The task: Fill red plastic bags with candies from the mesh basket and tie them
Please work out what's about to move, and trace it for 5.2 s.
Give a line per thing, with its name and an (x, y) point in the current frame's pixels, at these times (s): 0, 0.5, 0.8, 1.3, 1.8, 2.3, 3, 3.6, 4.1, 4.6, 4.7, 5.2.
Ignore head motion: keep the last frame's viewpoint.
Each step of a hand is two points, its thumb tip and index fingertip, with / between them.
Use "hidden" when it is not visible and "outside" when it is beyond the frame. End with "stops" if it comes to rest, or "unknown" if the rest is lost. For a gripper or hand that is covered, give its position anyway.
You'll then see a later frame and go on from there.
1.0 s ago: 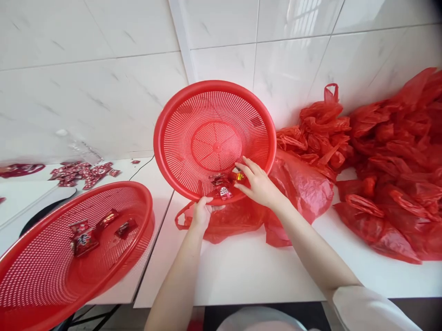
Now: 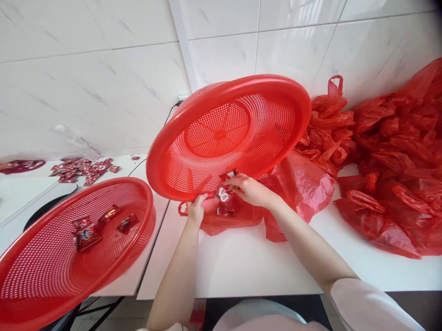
red mesh basket: (219, 129) (188, 111) (204, 105) (193, 123) (39, 273) (48, 286) (71, 232) stops
red mesh basket: (75, 246) (75, 246) (75, 246) (99, 231) (186, 165) (186, 163) stops
red plastic bag: (231, 216) (231, 216) (231, 216) (231, 216) (231, 216) (231, 216) (213, 227) (233, 235) (248, 251) hidden hidden (230, 266)
bunch of wrapped candies: (226, 195) (226, 217) (226, 217) (226, 217) (226, 217) (226, 217) (226, 217) (221, 221) (217, 224) (217, 227) (217, 226) hidden
bunch of wrapped candies: (100, 229) (100, 229) (100, 229) (123, 212) (194, 165) (198, 164) (201, 161) stops
right hand: (235, 189)/(222, 185) (256, 159)/(266, 144) (260, 155)/(258, 154) (250, 166)/(245, 164) (174, 246)/(170, 239) (132, 251)/(131, 252) (219, 208)/(215, 197) (273, 161)/(277, 164) (281, 198)/(276, 211) unknown

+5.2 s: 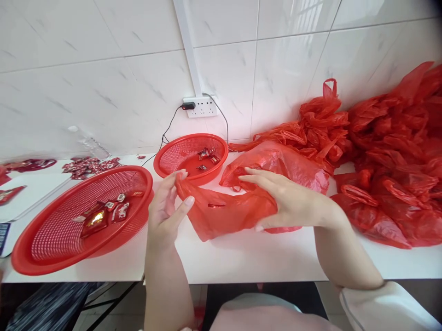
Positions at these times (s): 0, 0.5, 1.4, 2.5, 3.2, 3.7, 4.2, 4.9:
red plastic bag: (224, 211) (252, 215) (240, 178) (235, 166) (240, 174) (255, 178) (244, 181) (231, 188)
left hand: (193, 199)/(186, 178) (246, 187)/(246, 163) (234, 160)/(248, 170) (218, 152)/(235, 148) (228, 155)/(237, 154) (231, 155)/(241, 153) (246, 167)/(243, 178) (232, 166)/(240, 179)
right hand: (248, 215)/(234, 182) (254, 168)/(249, 168) (284, 147)/(277, 147) (262, 172)/(265, 185) (246, 181)/(238, 154) (251, 169)/(257, 173) (252, 167)/(246, 166) (262, 164)/(261, 166)

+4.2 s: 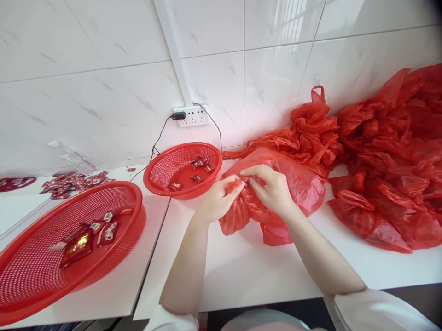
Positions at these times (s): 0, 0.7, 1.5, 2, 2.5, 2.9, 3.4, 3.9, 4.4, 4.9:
red plastic bag: (242, 208) (231, 216) (245, 226) (382, 170) outside outside outside outside outside hidden
red plastic bag: hidden hidden hidden hidden hidden hidden hidden (255, 200) (251, 208) (225, 237)
left hand: (243, 181)/(240, 193) (227, 182)/(237, 195) (223, 194)/(212, 206) (223, 173)/(224, 175) (237, 182)/(234, 190) (237, 185)/(234, 192) (250, 200)/(256, 193) (249, 200)/(245, 194) (231, 203)/(217, 212) (229, 211)/(222, 225)
right hand: (249, 180)/(243, 180) (259, 179)/(259, 180) (240, 211)/(237, 206) (344, 170)/(332, 165) (431, 174)/outside outside (264, 214)/(256, 211) (267, 206)/(266, 207) (295, 170)/(289, 175) (240, 224)/(234, 229)

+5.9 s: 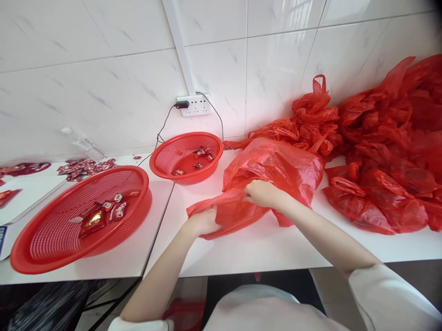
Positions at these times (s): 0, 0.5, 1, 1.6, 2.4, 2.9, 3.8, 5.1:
red mesh basket: (83, 219) (83, 219) (83, 219) (83, 219) (83, 219) (83, 219) (83, 219) (99, 210)
red mesh basket: (186, 157) (186, 157) (184, 154) (204, 130) (207, 135) (193, 119) (185, 126) (222, 109)
red plastic bag: (228, 213) (223, 211) (214, 205) (222, 202) stops
bunch of wrapped candies: (198, 158) (198, 158) (195, 152) (218, 171) (219, 182) (219, 186) (227, 206) (229, 206)
left hand: (223, 226)/(225, 225) (212, 203)/(209, 203) (191, 181)/(191, 178) (204, 184)/(205, 181) (201, 185)/(200, 179) (200, 186)/(197, 178) (196, 182)/(190, 173) (172, 186)/(165, 189)
right hand: (247, 199)/(246, 198) (245, 216)/(231, 194) (231, 200)/(222, 189) (234, 178)/(229, 168) (229, 182)/(223, 185) (227, 176)/(221, 171) (225, 202)/(215, 194) (251, 146)/(246, 151)

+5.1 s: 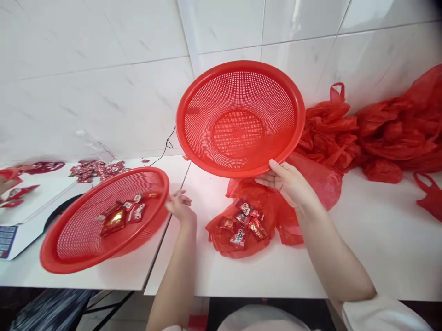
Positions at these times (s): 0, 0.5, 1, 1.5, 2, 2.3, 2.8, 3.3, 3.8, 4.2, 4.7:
red mesh basket: (107, 219) (166, 185) (206, 163) stops
red mesh basket: (240, 120) (190, 139) (84, 255) (85, 248) (105, 226) stops
red plastic bag: (242, 225) (242, 225) (242, 225) (242, 225) (239, 232) (242, 228) (239, 217) (249, 210) (249, 207) (247, 198) (253, 202)
right hand: (268, 159)/(261, 163) (261, 172)/(250, 181) (174, 236)/(177, 250) (145, 244)/(150, 247) (247, 204)/(247, 207) (264, 200)/(267, 193) (288, 175)/(283, 168) (284, 165)/(285, 161) (260, 180)/(251, 176) (280, 163)/(278, 164) (249, 196)/(240, 167)

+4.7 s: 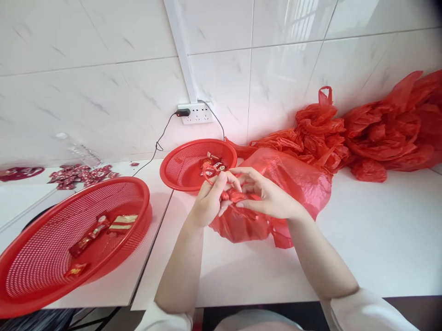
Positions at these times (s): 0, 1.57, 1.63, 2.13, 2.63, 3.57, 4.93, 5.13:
red plastic bag: (238, 217) (239, 215) (239, 217) (246, 242) (410, 234) (431, 212) stops
red plastic bag: hidden hidden hidden hidden hidden (248, 194) (233, 184) (238, 179)
left hand: (225, 171)/(238, 188) (208, 193)/(205, 210) (213, 196)/(207, 211) (212, 192)/(212, 198) (221, 196)/(219, 200) (240, 203)/(238, 204) (224, 169)/(234, 171) (211, 175)/(211, 172)
right hand: (240, 202)/(230, 172) (275, 189)/(270, 194) (265, 190)/(258, 190) (252, 222)/(232, 228) (430, 227)/(422, 224) (256, 184)/(252, 185) (257, 182)/(245, 175) (273, 163)/(269, 172)

